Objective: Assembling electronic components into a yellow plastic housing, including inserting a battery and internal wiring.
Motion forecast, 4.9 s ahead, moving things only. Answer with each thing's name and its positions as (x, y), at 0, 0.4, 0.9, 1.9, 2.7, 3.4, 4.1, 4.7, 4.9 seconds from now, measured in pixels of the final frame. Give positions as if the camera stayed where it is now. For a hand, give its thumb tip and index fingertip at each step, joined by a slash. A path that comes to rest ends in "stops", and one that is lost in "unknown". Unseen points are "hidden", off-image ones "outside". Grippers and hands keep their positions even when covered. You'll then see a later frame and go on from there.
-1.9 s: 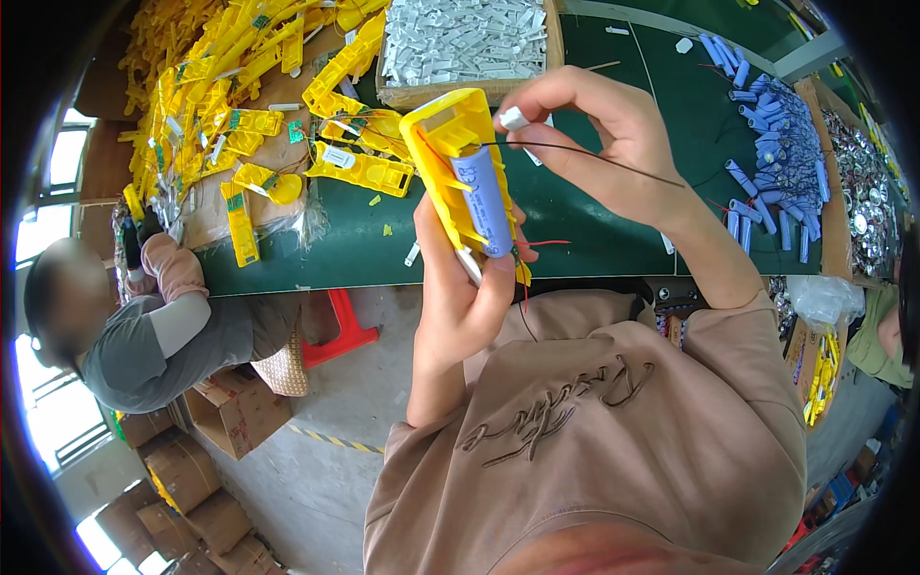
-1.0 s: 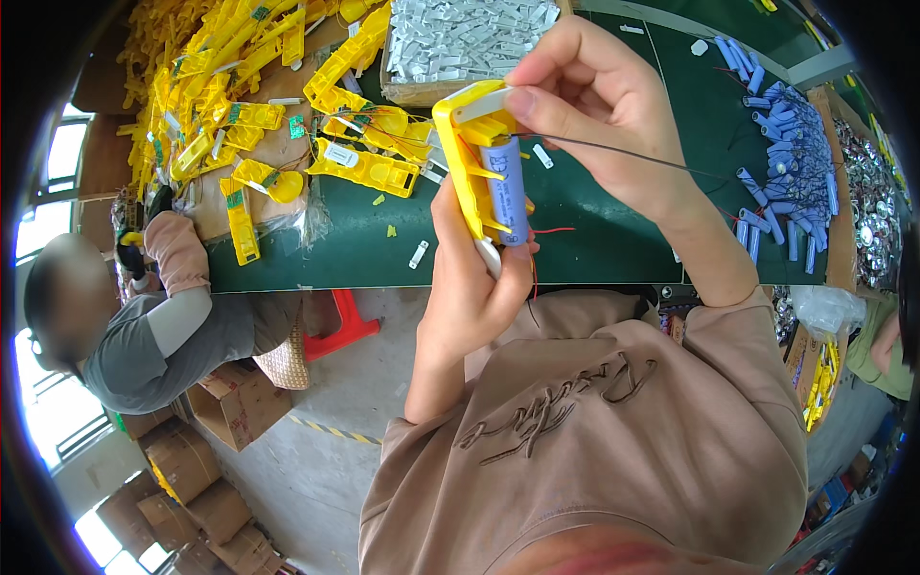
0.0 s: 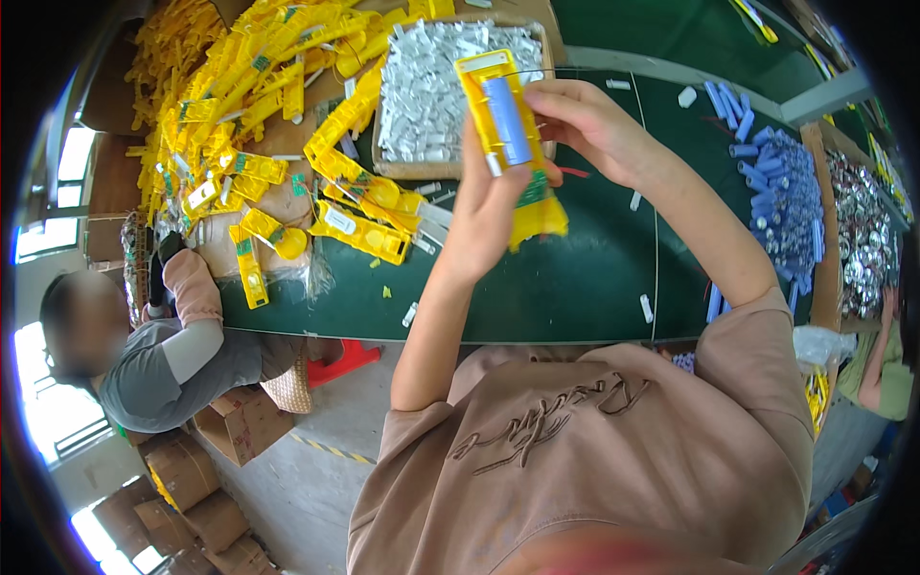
yellow plastic housing: (510, 144) (685, 25) (769, 84) (775, 82) (775, 82) (775, 82) hidden hidden hidden
yellow plastic housing: hidden hidden hidden (275, 361) (272, 302) (599, 245) (609, 294) (566, 274) (545, 264)
white wired lamp piece: hidden hidden hidden (454, 286) (565, 273) (685, 259) (645, 216) hidden hidden
left hand: (520, 168)/(502, 111) (333, 86)/(309, 80) (287, 111)/(262, 124) (310, 415)/(211, 267) (311, 322)/(229, 245) (592, 283)/(603, 203) (600, 319)/(620, 248) (531, 282)/(564, 245) (512, 263)/(537, 237)
right hand: (528, 95)/(505, 114) (689, 6)/(678, 11) (774, 68)/(780, 77) (451, 302)/(404, 280) (537, 304)/(502, 261) (697, 275)/(665, 270) (702, 213)/(631, 182) (581, 231)/(565, 203) (575, 260)/(547, 233)

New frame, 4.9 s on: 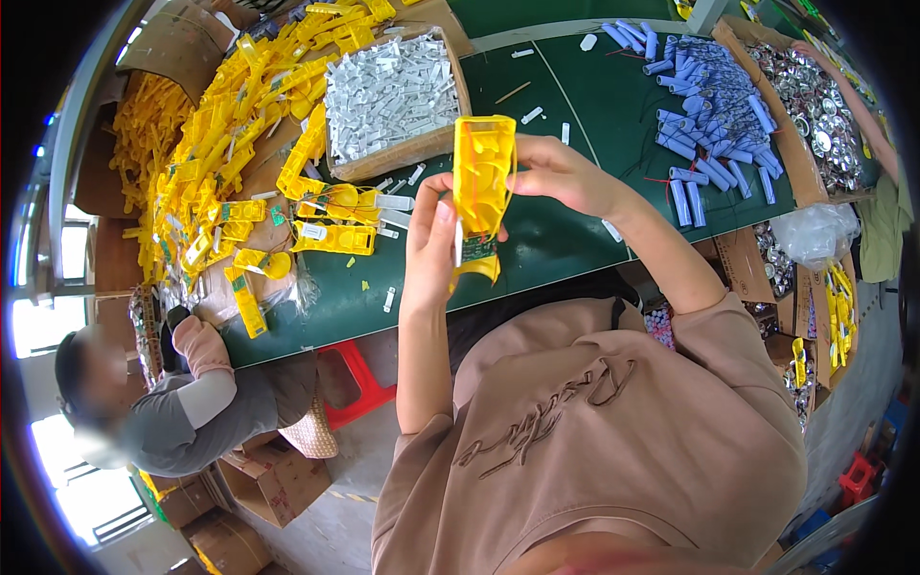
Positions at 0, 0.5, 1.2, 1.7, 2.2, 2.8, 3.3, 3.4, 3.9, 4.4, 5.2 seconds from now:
yellow plastic housing: (482, 194) (456, 177) (418, 160) (388, 140) (375, 149) (381, 161) (409, 178) (411, 182) (429, 193) (447, 205) (465, 191)
small white plastic clip: hidden hidden hidden hidden hidden (408, 90) (419, 116) (426, 119) (381, 132) (407, 140) (451, 125)
left hand: (444, 193)/(472, 179) (428, 185)/(445, 152) (402, 181)/(408, 151) (407, 153)/(400, 133) (378, 156)/(376, 135) (390, 173)/(379, 147) (426, 208)/(407, 172) (429, 211)/(410, 175) (449, 221)/(428, 183) (459, 227)/(451, 192) (471, 203)/(473, 174)
right hand: (506, 180)/(475, 168) (473, 156)/(462, 161) (440, 172)/(453, 171) (426, 171)/(428, 161) (429, 155)/(411, 147) (424, 90)/(414, 85) (428, 124)/(405, 112) (428, 120)/(416, 109) (399, 121)/(409, 113) (414, 140)/(416, 135) (614, 32)/(615, 27)

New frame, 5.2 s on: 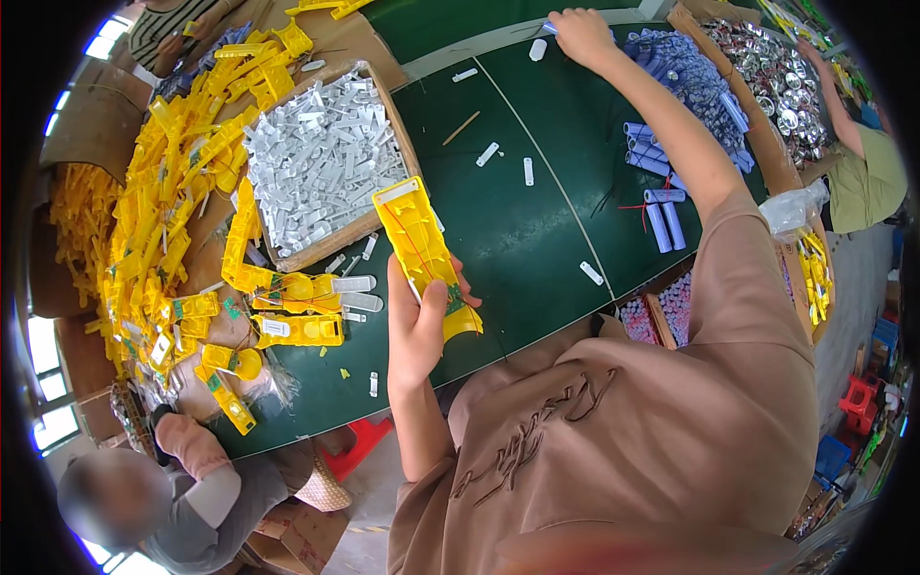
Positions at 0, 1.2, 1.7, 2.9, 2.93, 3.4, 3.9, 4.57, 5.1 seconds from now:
yellow plastic housing: (424, 256) (417, 268) (417, 267) outside outside outside stops
small white plastic clip: (397, 191) (363, 220) (360, 212) hidden hidden hidden hidden hidden hidden
blue cylindrical battery: (553, 27) (417, 276) (411, 260) outside outside stops
yellow plastic housing: hidden hidden hidden hidden hidden (123, 139) (211, 243) (151, 331) (155, 347)
white wired lamp piece: hidden hidden hidden hidden hidden hidden (377, 298) (321, 326) (157, 288)
left hand: (438, 281)/(432, 244) (445, 310)/(419, 270) (443, 303)/(421, 262) (223, 165)/(201, 145) (223, 159)/(204, 136) (148, 127)/(131, 134) (205, 223)/(187, 209) (147, 369)/(148, 291) (166, 385)/(174, 330)
right hand: (557, 28)/(557, 22) (422, 293)/(380, 257) (413, 270)/(373, 227) outside outside outside (277, 261)/(260, 233) (298, 328)/(300, 333) (167, 299)/(142, 291)

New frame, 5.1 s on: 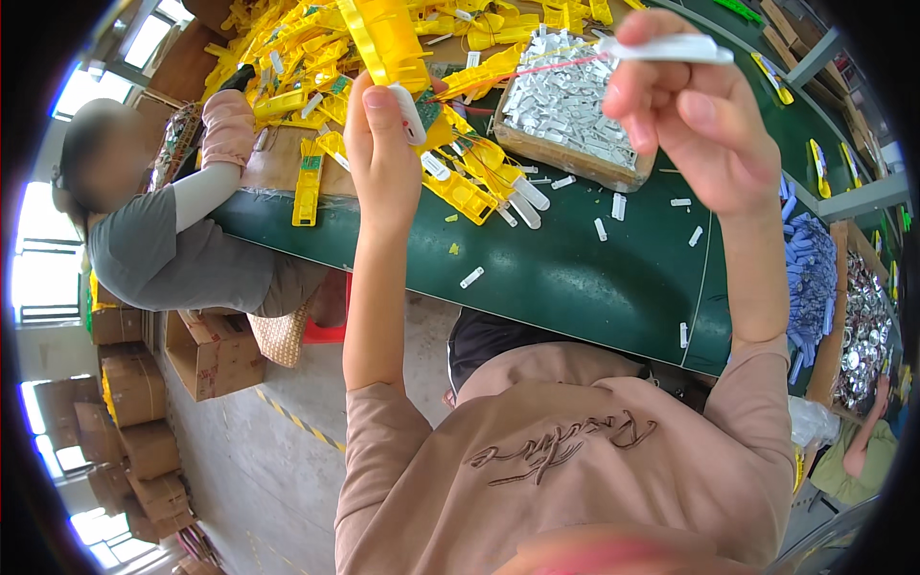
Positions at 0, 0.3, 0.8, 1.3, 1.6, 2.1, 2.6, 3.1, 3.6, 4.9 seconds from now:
yellow plastic housing: (391, 57) (444, 94) (483, 121) (567, 182) (603, 217) (591, 184) (591, 169) (549, 141) (528, 147) (491, 118)
white wired lamp piece: (666, 50) (605, 56) (536, 71) (587, 102) (636, 148) hidden hidden hidden hidden hidden
left hand: (369, 86)/(411, 68) (402, 94)/(472, 89) (469, 154)/(487, 130) (549, 204)/(568, 186) (561, 222)/(603, 224) (544, 179)/(592, 172) (551, 163)/(576, 167) (536, 157)/(538, 122) (520, 166)/(518, 131) (502, 137)/(492, 104)
right hand: (681, 66)/(615, 25) outside (548, 46)/(498, 24) (616, 97)/(580, 71) (627, 147)/(616, 107) (635, 195)/(601, 161) (610, 160)/(575, 148) (564, 155)/(585, 143) (553, 145)/(556, 145) (585, 108)/(578, 100)

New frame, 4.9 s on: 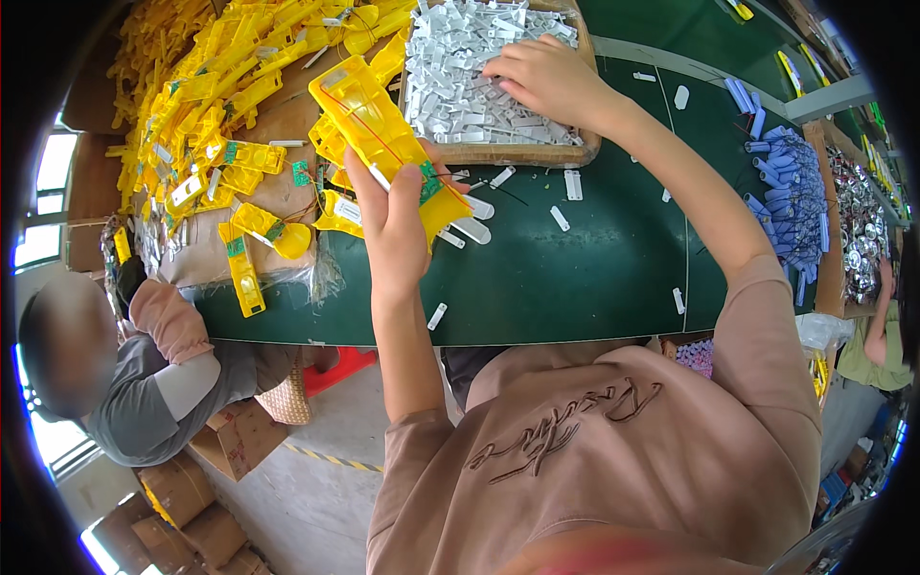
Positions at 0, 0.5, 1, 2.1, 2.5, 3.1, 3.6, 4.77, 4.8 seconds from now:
yellow plastic housing: (388, 147) (414, 178) (480, 233) (487, 209) (501, 231) (525, 219) (540, 206) (561, 207) (558, 209)
small white plastic clip: (493, 78) (486, 108) (539, 191) (480, 138) (487, 152) (523, 138) (542, 130) (562, 122) (560, 125)
blue cylindrical battery: hidden hidden hidden hidden hidden hidden (744, 119) (597, 218) (594, 221)
left hand: (409, 166)/(384, 129) (448, 223)/(409, 165) (512, 298)/(467, 226) (511, 259)/(476, 194) (516, 281)/(495, 209) (533, 263)/(528, 208) (542, 240)/(540, 186) (575, 254)/(562, 189) (575, 257)/(560, 190)
right hand: (500, 80)/(488, 72) (507, 104)/(485, 100) (558, 203)/(545, 182) (515, 132)/(518, 133) (500, 156)/(498, 139) (685, 107)/(682, 106) (734, 84)/(748, 86) (608, 218)/(604, 161) (600, 220)/(600, 167)

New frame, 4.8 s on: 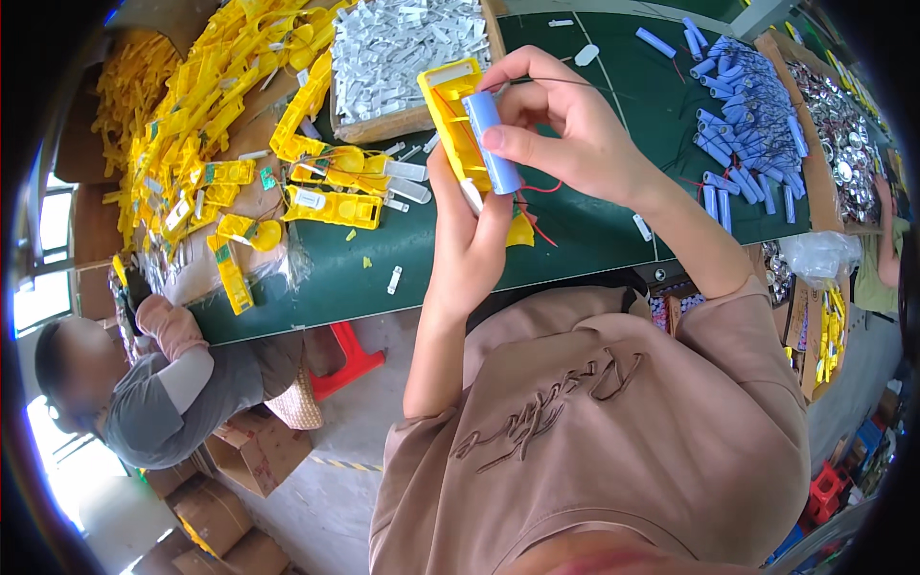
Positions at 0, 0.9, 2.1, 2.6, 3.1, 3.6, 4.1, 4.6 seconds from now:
yellow plastic housing: (470, 148) (472, 164) (463, 169) (462, 173) (464, 179) (456, 180) (453, 182) (450, 186)
small white plastic clip: (450, 73) (440, 86) (425, 84) (424, 85) (424, 94) (412, 98) (402, 101) (392, 102)
blue cylindrical battery: (490, 142) (469, 140) (454, 141) (456, 146) (454, 149) (447, 150) (441, 151) (437, 155)
left hand: (497, 189)/(469, 132) (491, 188)/(471, 141) (478, 186)/(465, 144) (477, 193)/(461, 149) (475, 198)/(463, 157) (469, 192)/(455, 157) (470, 197)/(450, 156) (468, 204)/(445, 161)
right hand: (494, 139)/(484, 93) (461, 145)/(465, 139) (440, 142)/(448, 132) (437, 145)/(442, 136) (433, 148)/(446, 139) (425, 151)/(445, 139) (418, 143)/(441, 138) (416, 149)/(431, 147)

